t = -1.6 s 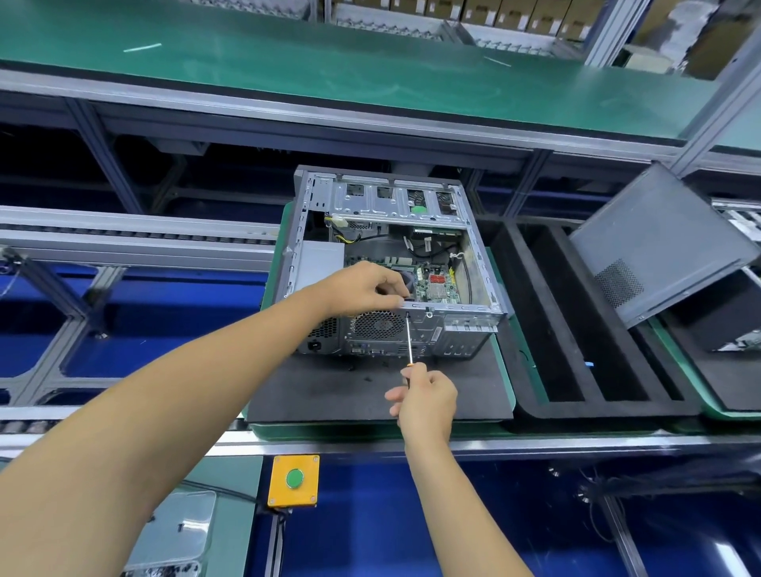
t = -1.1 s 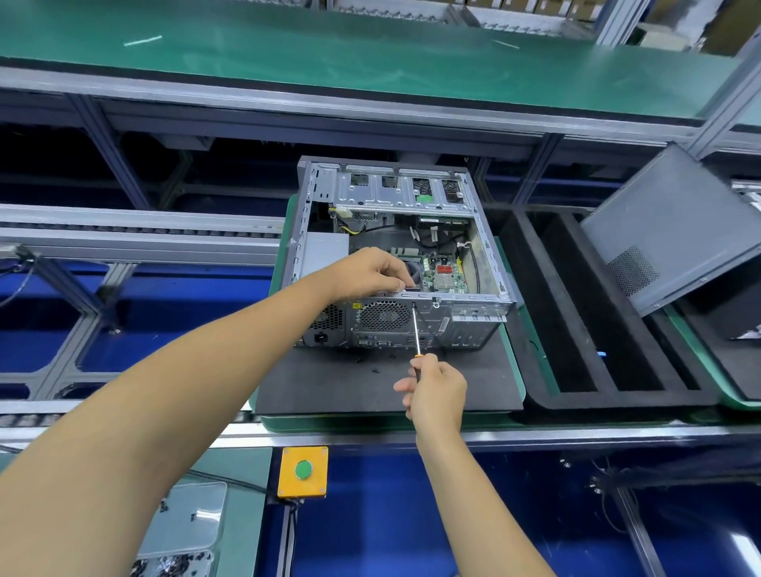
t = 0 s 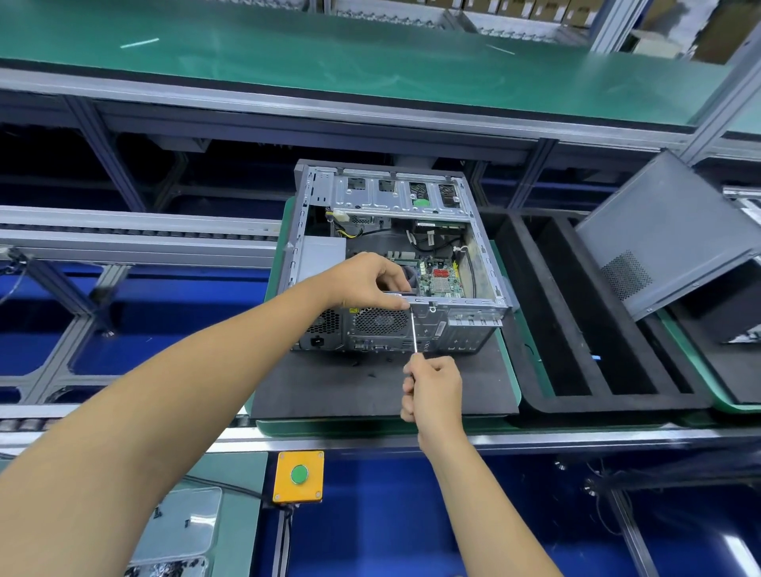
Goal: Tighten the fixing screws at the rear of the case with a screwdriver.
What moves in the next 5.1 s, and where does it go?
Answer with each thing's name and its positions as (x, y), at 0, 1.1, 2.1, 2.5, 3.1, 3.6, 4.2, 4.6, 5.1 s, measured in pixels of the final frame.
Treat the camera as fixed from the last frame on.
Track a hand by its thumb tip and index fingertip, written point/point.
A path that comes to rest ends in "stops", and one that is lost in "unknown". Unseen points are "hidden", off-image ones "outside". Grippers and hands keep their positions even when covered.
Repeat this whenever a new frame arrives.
left hand: (409, 305)/(408, 295) (408, 309)/(416, 283) (408, 314)/(415, 289) (407, 290)/(416, 291) (406, 288)/(414, 291) (412, 293)/(419, 291) (405, 289)/(414, 293) stops

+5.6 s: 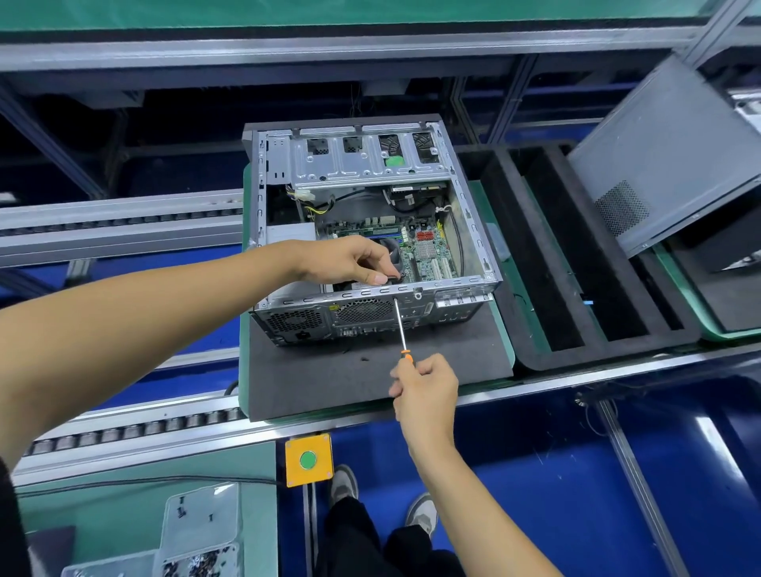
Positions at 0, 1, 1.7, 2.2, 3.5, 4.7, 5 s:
right hand: (404, 364)/(407, 379) (402, 372)/(401, 378) (403, 371)/(395, 378) (406, 370)/(401, 379) (400, 380)/(410, 381) (388, 372)/(393, 378) (408, 368)/(416, 374)

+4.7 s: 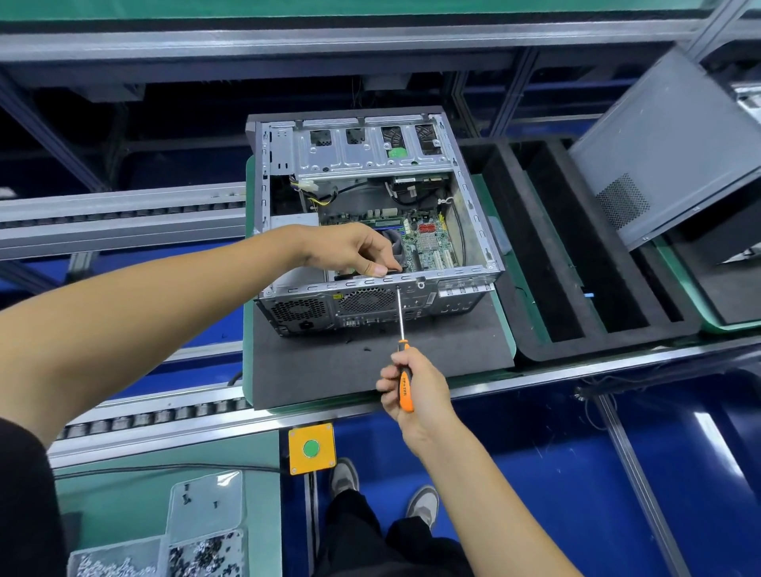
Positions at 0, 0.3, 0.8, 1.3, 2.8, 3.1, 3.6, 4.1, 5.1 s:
right hand: (391, 360)/(396, 365) (410, 356)/(418, 361) (411, 350)/(421, 354) (409, 361)/(423, 362) (395, 359)/(406, 362) (409, 354)/(419, 368) (408, 352)/(421, 355) (407, 357)/(418, 366) (418, 361)/(424, 373)

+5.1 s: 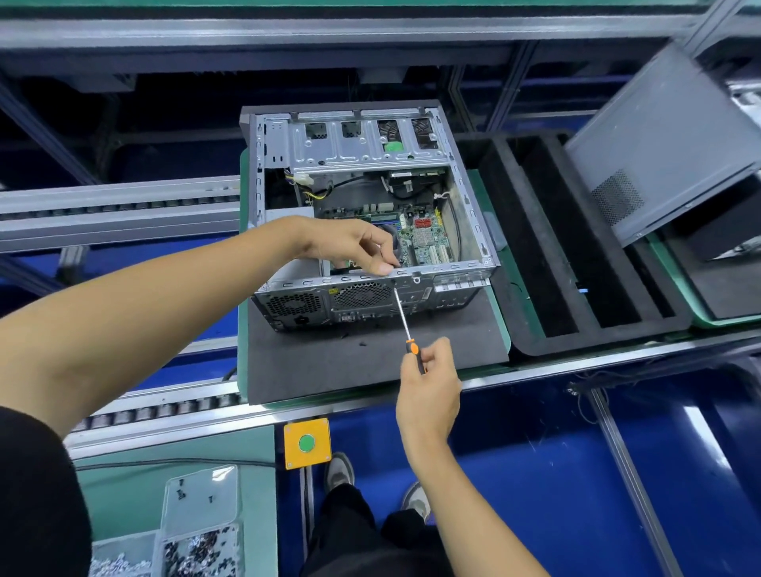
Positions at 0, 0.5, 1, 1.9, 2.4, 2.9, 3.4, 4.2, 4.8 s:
orange-handled screwdriver: (410, 341) (409, 337) (410, 338) (406, 333) (401, 334) (405, 334) (400, 335) (423, 364) (412, 367)
left hand: (387, 274)/(387, 272) (387, 269)/(391, 274) (393, 287)/(395, 278) (387, 265)/(394, 273) (389, 267)/(398, 273) (388, 266)/(397, 271) (387, 266)/(395, 272) (378, 312)/(362, 298) (360, 335)/(360, 337)
right hand: (414, 356)/(419, 368) (412, 345)/(419, 362) (414, 344)/(420, 362) (407, 346)/(419, 357) (395, 345)/(411, 346) (403, 343)/(413, 345) (386, 342)/(401, 350) (422, 382)/(431, 380) (415, 382)/(421, 384)

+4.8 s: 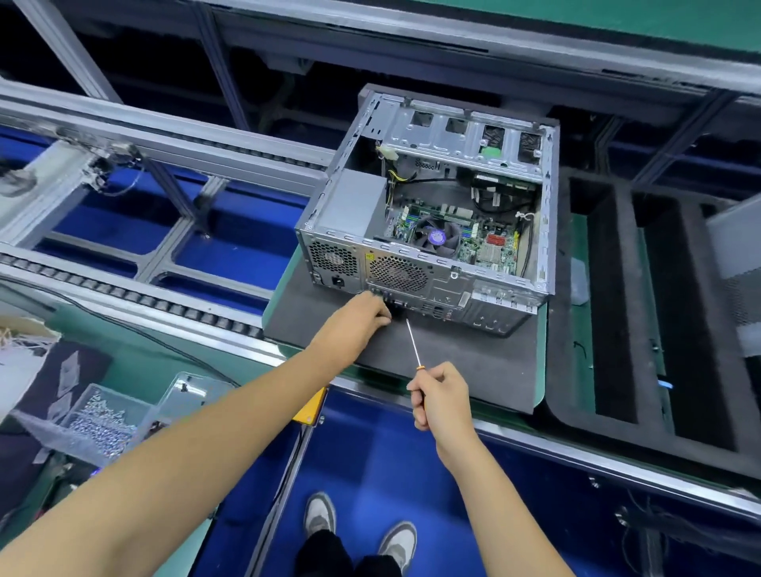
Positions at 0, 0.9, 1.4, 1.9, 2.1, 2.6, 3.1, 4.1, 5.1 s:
orange-handled screwdriver: (420, 366) (395, 358) (390, 358) (382, 355) (381, 357) (391, 372) (493, 381) (654, 356) (656, 355)
left hand: (385, 317)/(384, 320) (373, 301)/(381, 306) (373, 298)/(378, 303) (365, 296)/(369, 298) (362, 297)/(368, 298) (347, 304)/(349, 303) (484, 376)/(477, 367) (561, 325)/(564, 321) (568, 338)/(573, 336)
right hand: (416, 383)/(422, 387) (394, 375)/(400, 375) (384, 379)/(398, 379) (374, 376)/(389, 376) (374, 378)/(388, 376) (385, 393)/(395, 393) (481, 398)/(494, 399) (650, 365)/(657, 367) (651, 366)/(654, 369)

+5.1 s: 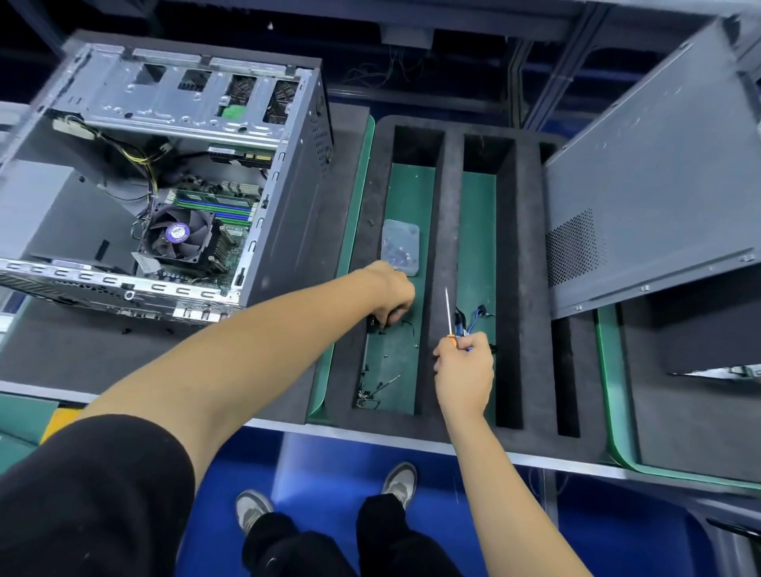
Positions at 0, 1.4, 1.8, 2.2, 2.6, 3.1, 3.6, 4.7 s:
orange-handled screwdriver: (452, 335) (304, 378) (185, 408) (116, 421) (93, 429) (113, 417) (30, 373) (31, 353)
small black screw: hidden hidden (171, 347) (115, 356) (95, 370) (98, 361) (39, 305) hidden
left hand: (377, 324)/(384, 320) (267, 359)/(271, 354) (159, 351)/(168, 349) (105, 353)/(114, 354) (92, 363)/(93, 370) (98, 352)/(104, 358) (29, 299)/(39, 297) (35, 281)/(36, 285)
right hand: (446, 348)/(449, 351) (304, 392)/(303, 398) (189, 423)/(181, 432) (130, 431)/(113, 444) (102, 442)/(96, 451) (120, 433)/(113, 443) (36, 390)/(22, 398) (32, 373)/(18, 376)

